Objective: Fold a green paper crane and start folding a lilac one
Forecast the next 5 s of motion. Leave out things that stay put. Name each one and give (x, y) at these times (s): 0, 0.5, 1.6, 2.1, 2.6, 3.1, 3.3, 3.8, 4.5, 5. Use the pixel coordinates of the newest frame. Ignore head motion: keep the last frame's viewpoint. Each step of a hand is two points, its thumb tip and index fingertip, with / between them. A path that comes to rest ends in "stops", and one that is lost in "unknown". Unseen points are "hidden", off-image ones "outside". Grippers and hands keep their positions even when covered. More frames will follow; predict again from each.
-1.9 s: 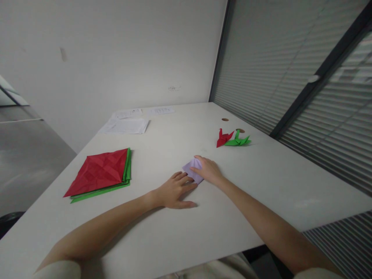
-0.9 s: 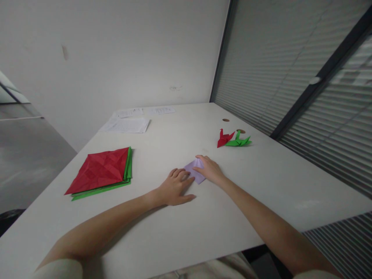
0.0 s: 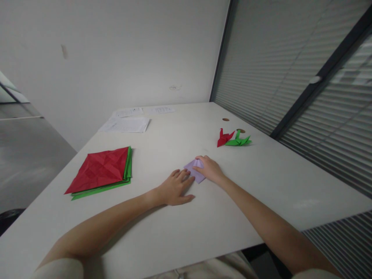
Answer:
folded lilac origami paper: (195, 170) (195, 171) (202, 175) (201, 176) (201, 175) (200, 175) (201, 175) (199, 171) (200, 168) (194, 166)
left hand: (193, 198)/(195, 178) (191, 198)/(195, 178) (190, 189)/(195, 182) (189, 188)/(195, 183) (188, 186)/(196, 183) (193, 195)/(199, 182) (194, 199)/(199, 183) (189, 193)/(195, 183) stops
right hand: (194, 167)/(196, 159) (194, 167)/(196, 160) (198, 163)/(197, 164) (197, 164)/(198, 164) (197, 164)/(198, 164) (197, 164)/(198, 164) (196, 164)/(197, 164) (192, 161)/(192, 160) (196, 154)/(198, 148) (190, 155)/(188, 150)

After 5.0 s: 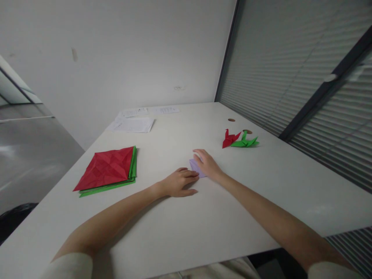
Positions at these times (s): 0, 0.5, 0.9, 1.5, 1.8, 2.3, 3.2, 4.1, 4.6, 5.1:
right hand: (195, 155)/(193, 151) (195, 169)/(193, 158) (207, 150)/(207, 144) (201, 156)/(204, 146) (198, 152)/(196, 146) (193, 161)/(193, 152) (196, 166)/(193, 155) (196, 165)/(194, 155) (193, 168)/(191, 156) (195, 165)/(195, 155)

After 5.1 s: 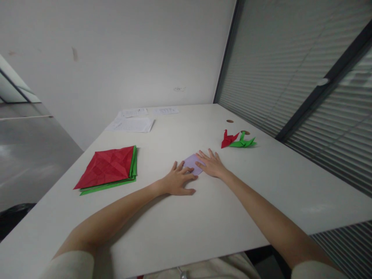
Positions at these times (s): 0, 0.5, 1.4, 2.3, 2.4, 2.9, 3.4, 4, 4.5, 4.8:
folded lilac origami paper: (194, 164) (194, 164) (192, 162) (188, 160) (188, 161) (189, 165) (189, 165) (192, 154) (192, 162) (191, 164)
left hand: (194, 194)/(197, 178) (194, 193)/(197, 177) (191, 176)/(190, 175) (192, 179)/(194, 168) (192, 180)/(193, 169) (193, 185)/(198, 172) (193, 185)/(198, 173) (187, 154)/(189, 155) (191, 176)/(196, 170) (191, 179)/(194, 172)
right hand: (195, 163)/(195, 154) (197, 163)/(195, 156) (197, 164)/(193, 163) (206, 166)/(199, 165) (207, 167)/(199, 167) (206, 171)/(201, 172) (207, 169)/(202, 172) (200, 160)/(199, 144) (200, 167)/(195, 152) (204, 182)/(194, 169)

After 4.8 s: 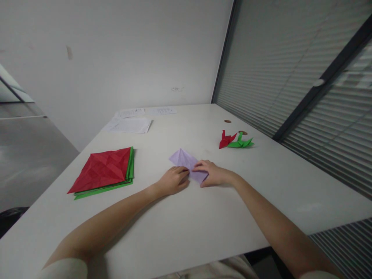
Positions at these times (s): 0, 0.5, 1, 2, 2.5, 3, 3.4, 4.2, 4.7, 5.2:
left hand: (189, 182)/(192, 175) (185, 174)/(185, 175) (190, 182)/(191, 176) (193, 196)/(198, 188) (192, 194)/(201, 187) (192, 193)/(200, 186) (192, 188)/(200, 183) (193, 189)/(201, 187) stops
right hand: (202, 184)/(192, 171) (196, 176)/(190, 170) (200, 172)/(197, 175) (197, 166)/(199, 165) stops

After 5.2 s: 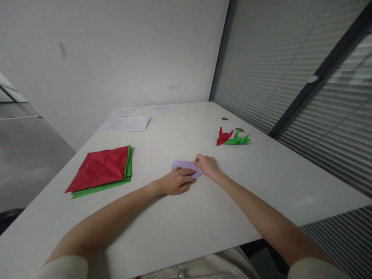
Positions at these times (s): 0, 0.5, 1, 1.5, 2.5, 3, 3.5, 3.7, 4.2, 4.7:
right hand: (193, 162)/(196, 162) (193, 162)/(196, 162) (195, 159)/(198, 159) (199, 162)/(203, 164) (199, 162)/(205, 165) (201, 163)/(206, 164) (206, 154)/(211, 156) (197, 164)/(202, 159) (207, 166)/(209, 161) (206, 165)/(207, 160)

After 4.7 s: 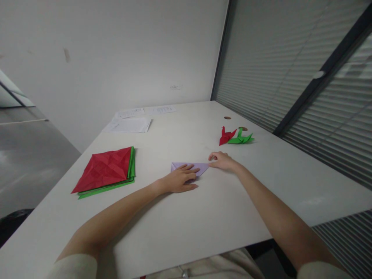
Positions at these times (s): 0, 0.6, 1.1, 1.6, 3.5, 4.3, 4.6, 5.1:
folded lilac origami paper: (191, 169) (191, 169) (191, 170) (192, 169) (191, 169) (190, 157) (196, 171) (202, 175)
left hand: (196, 189)/(196, 183) (196, 188)/(197, 183) (196, 189)/(197, 183) (197, 188)/(197, 183) (194, 187)/(195, 182) (183, 157)/(184, 154) (185, 157)/(186, 157) (195, 184)/(196, 177)
right hand: (209, 165)/(210, 161) (206, 162)/(209, 164) (212, 163)/(215, 161) (203, 165)/(208, 160) (208, 160)/(212, 158) (207, 150)/(202, 152) (204, 160)/(197, 150) (201, 166)/(196, 161)

